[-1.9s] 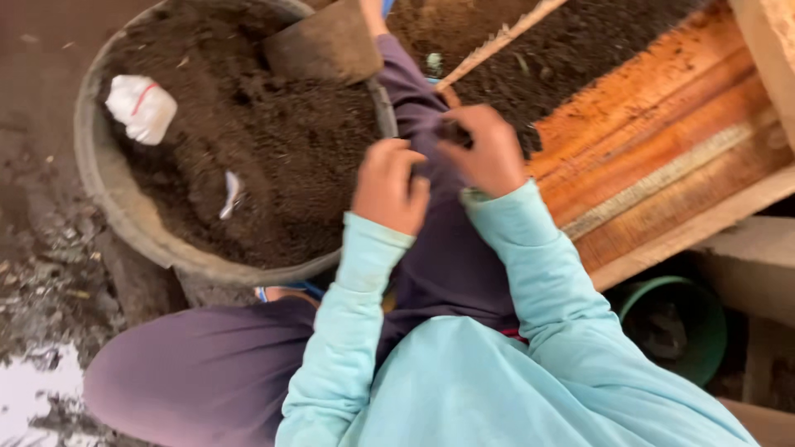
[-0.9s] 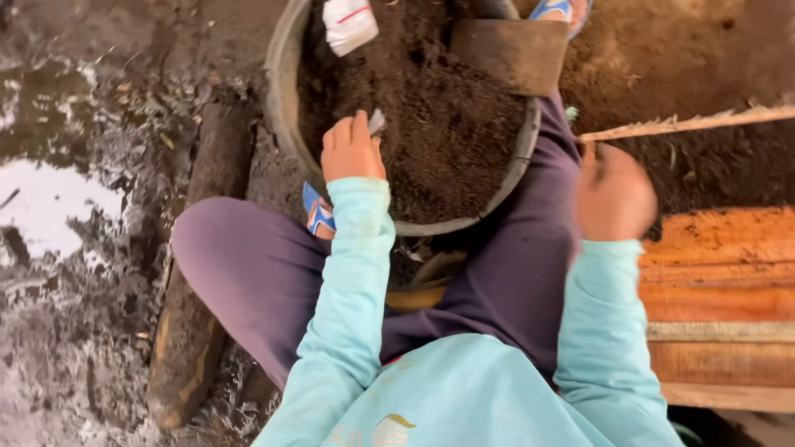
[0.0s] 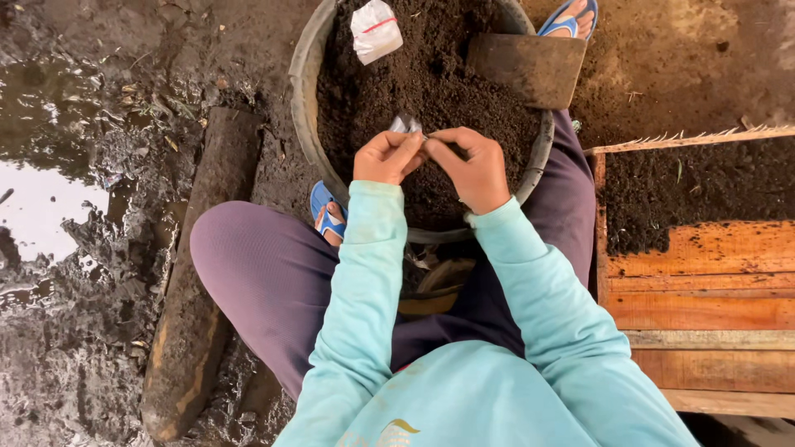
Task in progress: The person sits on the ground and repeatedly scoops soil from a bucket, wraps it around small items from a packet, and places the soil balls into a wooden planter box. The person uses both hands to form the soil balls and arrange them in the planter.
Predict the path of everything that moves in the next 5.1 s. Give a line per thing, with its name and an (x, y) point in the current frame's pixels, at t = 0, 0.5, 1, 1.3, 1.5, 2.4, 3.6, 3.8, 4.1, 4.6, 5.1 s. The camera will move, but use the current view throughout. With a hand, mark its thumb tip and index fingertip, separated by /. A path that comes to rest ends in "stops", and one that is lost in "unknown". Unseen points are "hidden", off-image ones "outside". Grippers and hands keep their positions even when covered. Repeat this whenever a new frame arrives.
small plastic soil bag: (411, 130) (442, 142) (467, 162) (457, 162) (461, 175) (678, 234) hidden hidden hidden hidden hidden
small plastic soil bag: hidden hidden hidden hidden hidden hidden (436, 148) (446, 133) (466, 150) (457, 166) (711, 226)
left hand: (421, 136)/(415, 139) (424, 132)/(433, 134) (461, 174)/(461, 149) (457, 173)/(453, 159) (451, 169)/(451, 156) (570, 223)/(573, 218) (420, 137)/(416, 132) (429, 132)/(439, 131) (454, 150)/(462, 126) (455, 170)/(453, 156) (630, 266)/(633, 259)
right hand: (430, 141)/(430, 134) (435, 165)/(465, 146) (502, 149)/(510, 95) (483, 154)/(464, 113) (444, 190)/(449, 166) (678, 239)/(685, 247) (453, 136)/(470, 126) (435, 161)/(454, 149) (528, 94)/(515, 96) (475, 180)/(468, 121) (693, 226)/(723, 222)

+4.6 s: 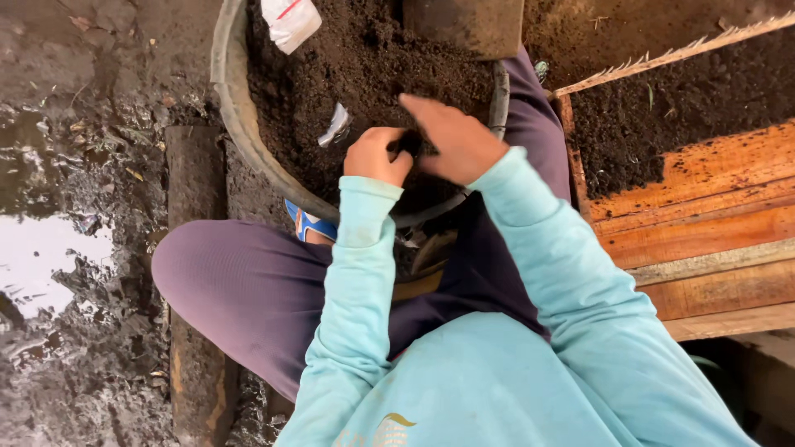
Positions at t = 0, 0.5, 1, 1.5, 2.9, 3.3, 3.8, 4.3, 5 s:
small plastic soil bag: (406, 145) (682, 153) (665, 164) hidden hidden hidden hidden hidden hidden
small plastic soil bag: hidden hidden hidden (336, 123) (409, 134) (415, 138) (548, 134) (675, 149) hidden
left hand: (404, 150)/(401, 136) (597, 214)/(599, 207) (551, 207)/(557, 198) (330, 138)/(328, 138) (393, 132)/(396, 119) (412, 153)/(404, 131) (500, 153)/(507, 141) (589, 224)/(591, 222) (346, 127)/(337, 137)
right hand: (423, 158)/(402, 97) (663, 156)/(693, 146) (662, 171)/(667, 170) (371, 215)/(360, 204) (445, 84)/(424, 85) (422, 120)/(394, 93) (530, 145)/(544, 117) (666, 156)/(678, 140) (373, 129)/(383, 131)

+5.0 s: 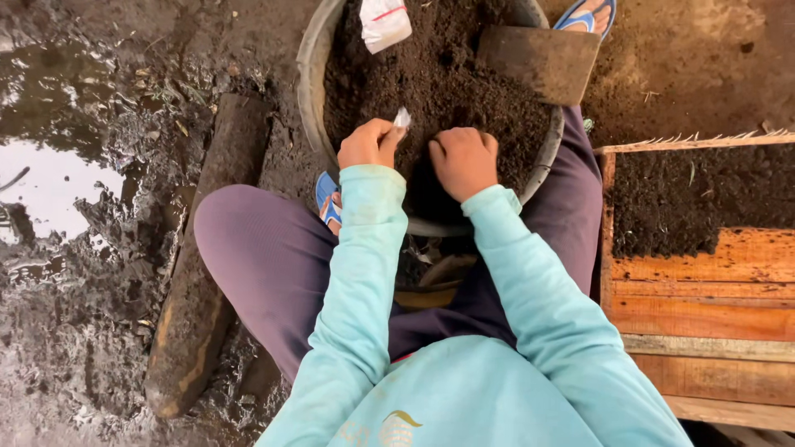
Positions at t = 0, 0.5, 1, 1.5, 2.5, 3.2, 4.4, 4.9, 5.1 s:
small plastic soil bag: (401, 120) (426, 147) (461, 146) (460, 161) (718, 243) hidden hidden hidden hidden
small plastic soil bag: hidden hidden hidden hidden hidden (403, 117) (437, 118) (471, 151) (458, 159)
left hand: (408, 133)/(397, 140) (411, 141)/(412, 130) (450, 139)/(457, 127) (456, 167)/(457, 151) (639, 260)/(646, 255) (394, 143)/(392, 131) (420, 114)/(424, 113) (459, 158)/(463, 141) (459, 162)/(454, 149)
right hand: (433, 140)/(439, 144) (447, 137)/(455, 125) (519, 105)/(501, 101) (475, 165)/(470, 104) (710, 245)/(729, 237) (450, 113)/(466, 85) (430, 146)/(453, 140) (507, 74)/(517, 85) (482, 116)/(489, 95)

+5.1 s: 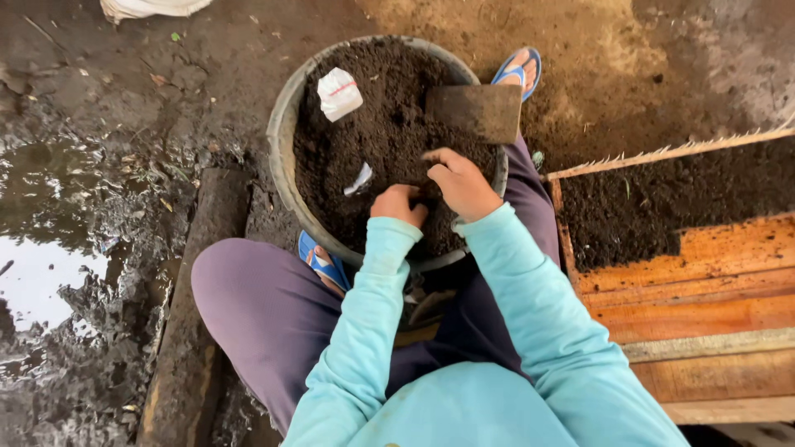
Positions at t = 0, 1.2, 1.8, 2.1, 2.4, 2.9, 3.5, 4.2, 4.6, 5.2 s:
small plastic soil bag: (420, 204) (407, 191) (410, 191) (409, 193) (437, 180) (701, 234) hidden hidden hidden hidden
small plastic soil bag: hidden hidden hidden hidden hidden hidden hidden (388, 185) (394, 182) (427, 197)
left hand: (421, 206)/(416, 196) (391, 179)/(405, 198) (383, 168)/(418, 195) (389, 173)/(412, 189) (427, 170)/(428, 169) (610, 327)/(618, 312) (363, 190)/(352, 172) (384, 189)/(383, 193) (378, 179)/(374, 179) (422, 211)/(414, 194)
right hand: (429, 166)/(434, 148) (401, 192)/(406, 169) (418, 134)/(408, 148) (411, 162)/(414, 133) (438, 196)/(447, 163) (694, 239)/(709, 233) (462, 184)/(463, 165) (398, 202)/(399, 180) (390, 214)/(409, 192) (435, 170)/(429, 148)

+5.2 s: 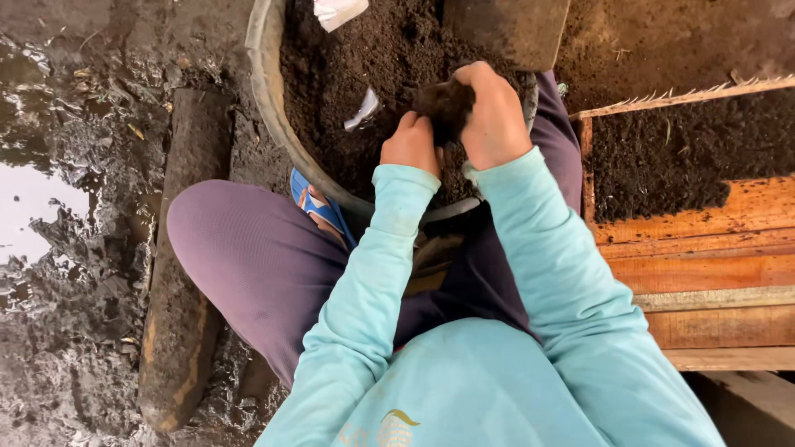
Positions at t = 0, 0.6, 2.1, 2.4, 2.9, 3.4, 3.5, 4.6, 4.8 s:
small plastic soil bag: (441, 134) (483, 145) hidden hidden hidden hidden hidden hidden hidden
small plastic soil bag: hidden hidden (367, 109) (395, 124) (416, 119) (440, 136) (436, 134) (444, 142) (588, 134)
left hand: (435, 151)/(427, 131) (446, 111)/(439, 104) (362, 128)/(360, 127) (398, 123)/(395, 129) (399, 116)/(405, 114) (431, 146)/(428, 130) (429, 146)/(428, 131) (435, 127)/(432, 115) (543, 154)/(547, 140)
right hand: (459, 102)/(455, 73) (464, 161)/(467, 134) (396, 127)/(407, 126) (407, 132)/(406, 115) (404, 141)/(411, 124) (457, 79)/(455, 80) (450, 95)/(443, 79) (433, 156)/(440, 131) (568, 144)/(587, 124)

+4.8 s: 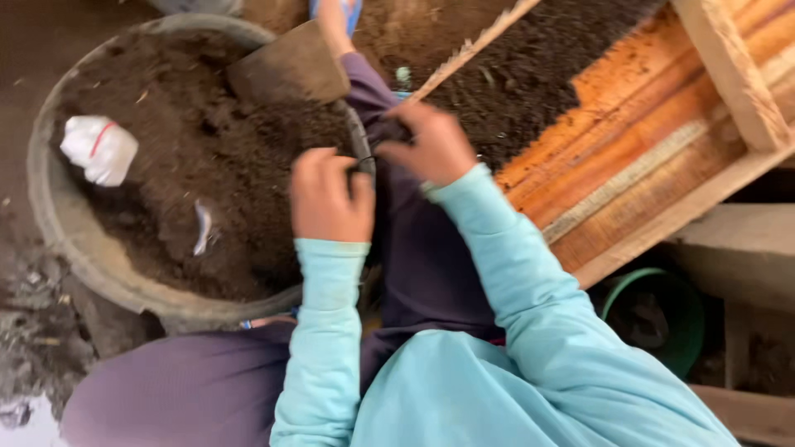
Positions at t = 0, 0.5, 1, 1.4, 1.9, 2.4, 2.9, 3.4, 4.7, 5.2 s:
small plastic soil bag: (391, 130) (563, 84) hidden hidden hidden hidden hidden hidden hidden hidden
small plastic soil bag: hidden hidden hidden (198, 223) (230, 237) (269, 201) (271, 216) (580, 76) hidden hidden
left hand: (352, 180)/(345, 169) (477, 220)/(482, 210) (197, 244)/(180, 239) (212, 228)/(212, 228) (203, 236)/(191, 233) (253, 214)/(249, 188) (269, 228)/(266, 214) (471, 204)/(473, 194) (197, 253)/(194, 261) (200, 248)/(193, 255)
right hand: (381, 150)/(385, 123) (565, 94)/(562, 82) (277, 188)/(263, 172) (239, 221)/(257, 220) (250, 206)/(262, 185) (252, 145)/(242, 152) (290, 227)/(241, 191) (567, 82)/(582, 70) (250, 197)/(277, 189) (211, 240)/(204, 233)

